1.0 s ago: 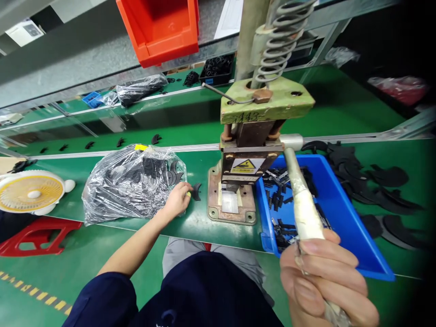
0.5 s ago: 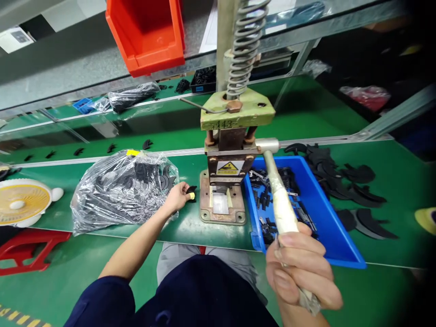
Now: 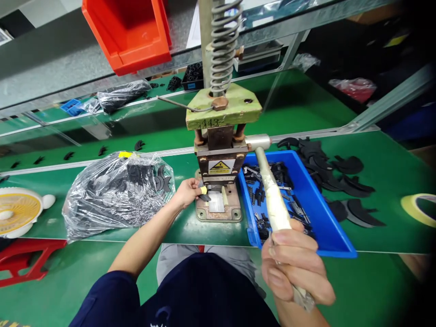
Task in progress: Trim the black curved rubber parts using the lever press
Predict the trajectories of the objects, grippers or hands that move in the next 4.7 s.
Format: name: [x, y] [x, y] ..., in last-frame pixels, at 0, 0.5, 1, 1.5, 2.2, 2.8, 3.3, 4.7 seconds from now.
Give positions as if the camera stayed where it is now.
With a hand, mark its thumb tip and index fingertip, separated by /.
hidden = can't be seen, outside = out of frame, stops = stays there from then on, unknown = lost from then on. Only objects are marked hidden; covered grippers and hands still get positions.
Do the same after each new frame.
left hand: [212, 191]/[202, 187] [205, 193]/[201, 191] [205, 193]/[205, 189] [176, 184]/[176, 183] [164, 189]/[166, 182] [165, 186]/[167, 183] unknown
right hand: [275, 261]/[279, 274] [273, 261]/[281, 277] [270, 259]/[281, 281] [276, 259]/[290, 279] unknown

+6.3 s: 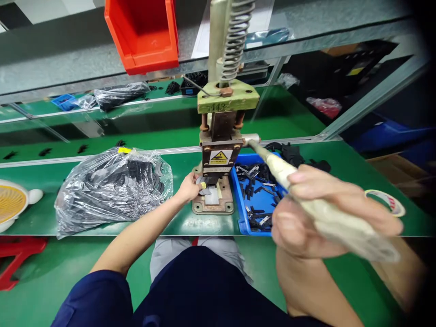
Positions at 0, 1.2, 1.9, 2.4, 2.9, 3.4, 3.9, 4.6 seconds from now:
tape-wrapped press lever: [300, 186] [284, 149] stops
black curved rubber part: hidden [186, 208] [168, 150] [155, 141] [145, 143] stops
black curved rubber part: [204, 191] [181, 211] [167, 151] [154, 141] [145, 143] stops
small black strip piece: hidden hidden hidden hidden hidden [261, 189] [226, 213] [213, 221]
left hand: [204, 185]/[200, 180] [193, 209]/[199, 203] [171, 155]/[170, 153] [154, 144]/[152, 143] [165, 150]/[163, 145] [192, 189]/[193, 183] [224, 217]/[223, 215] [211, 219]/[210, 221]
right hand: [283, 213]/[344, 198] [195, 216]/[194, 219] [249, 193]/[249, 193] [249, 193]/[245, 191] [249, 189]/[246, 189] [258, 191]/[258, 189] [228, 213]/[229, 208] [214, 225]/[217, 221]

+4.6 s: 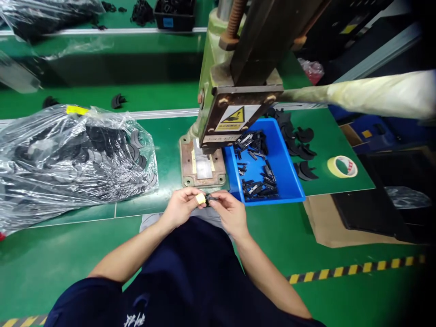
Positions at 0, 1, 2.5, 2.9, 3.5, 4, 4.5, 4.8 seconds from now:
tape-wrapped press lever: [368, 95] [368, 95] [335, 153] [285, 164] [293, 164] [298, 161] [297, 161] [301, 161]
small black strip piece: [208, 198] [197, 162] [198, 155] hidden hidden hidden hidden hidden
left hand: [208, 198]/[204, 198] [192, 164]/[193, 164] [190, 163]/[200, 160] [173, 160]/[180, 157] [150, 187]/[152, 185] [155, 168]/[162, 166] [169, 177]/[166, 166] [166, 172]/[167, 168]
right hand: [210, 201]/[211, 196] [231, 197]/[225, 200] [345, 220]/[327, 215] [261, 183]/[264, 181] [279, 215]/[283, 225] [280, 214]/[283, 225] stops

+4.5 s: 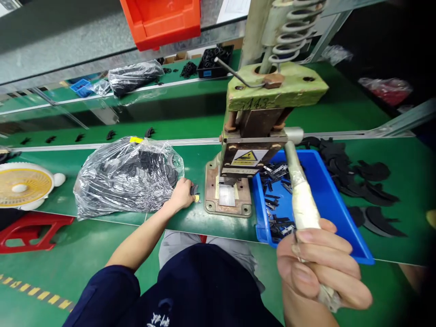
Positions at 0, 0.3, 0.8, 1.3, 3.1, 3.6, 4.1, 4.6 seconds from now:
black curved rubber part: [193, 189] [194, 189] [194, 190] [206, 180] [214, 185] stops
left hand: [194, 197]/[192, 186] [192, 192]/[193, 188] [191, 193]/[191, 187] [210, 187]/[201, 182] [213, 179]/[209, 177] [171, 185]/[173, 181] [170, 182]/[170, 178] [178, 173]/[179, 175]
right hand: [299, 255]/[313, 278] [297, 257]/[311, 279] [296, 254]/[311, 278] [298, 256]/[304, 274] [293, 253]/[308, 275] [299, 255]/[308, 274] [294, 253]/[302, 272] [292, 252]/[300, 271]

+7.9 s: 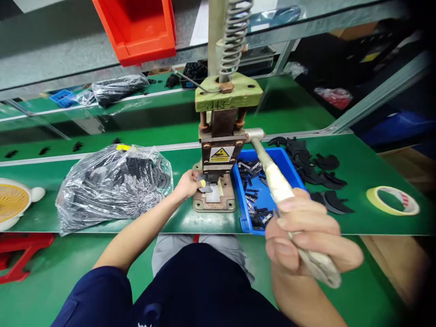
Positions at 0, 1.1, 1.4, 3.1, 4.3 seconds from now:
tape-wrapped press lever: [281, 191] [291, 149] stops
black curved rubber part: hidden [183, 208] [179, 211] hidden [135, 140]
black curved rubber part: [205, 187] [181, 211] [176, 214] hidden [135, 140]
left hand: [206, 185]/[198, 178] [192, 207]/[199, 204] [193, 209]/[199, 204] [149, 140]/[145, 138] [206, 230]/[211, 227]
right hand: [277, 231]/[300, 235] [196, 214]/[194, 217] [196, 216]/[196, 218] [245, 184]/[242, 183] [217, 229]/[214, 226]

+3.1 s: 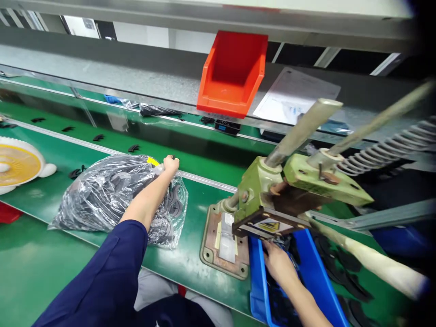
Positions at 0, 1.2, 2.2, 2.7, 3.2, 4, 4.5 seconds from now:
tape-wrapped press lever: [371, 259] [371, 259] [371, 259] [371, 259] [409, 322] [324, 289] [320, 286]
small black strip piece: hidden [237, 303] [222, 246] [227, 230] hidden hidden hidden
black curved rubber part: hidden hidden hidden hidden hidden [180, 206] [195, 214]
left hand: [178, 160]/[175, 157] [227, 302]/[235, 301] [215, 244]/[217, 247] [220, 231]/[223, 232] [219, 233]/[227, 234] [180, 210]/[174, 207] [188, 219]/[190, 219]
right hand: [263, 250]/[258, 246] [238, 305]/[235, 299] [264, 286]/[264, 270] outside outside outside outside

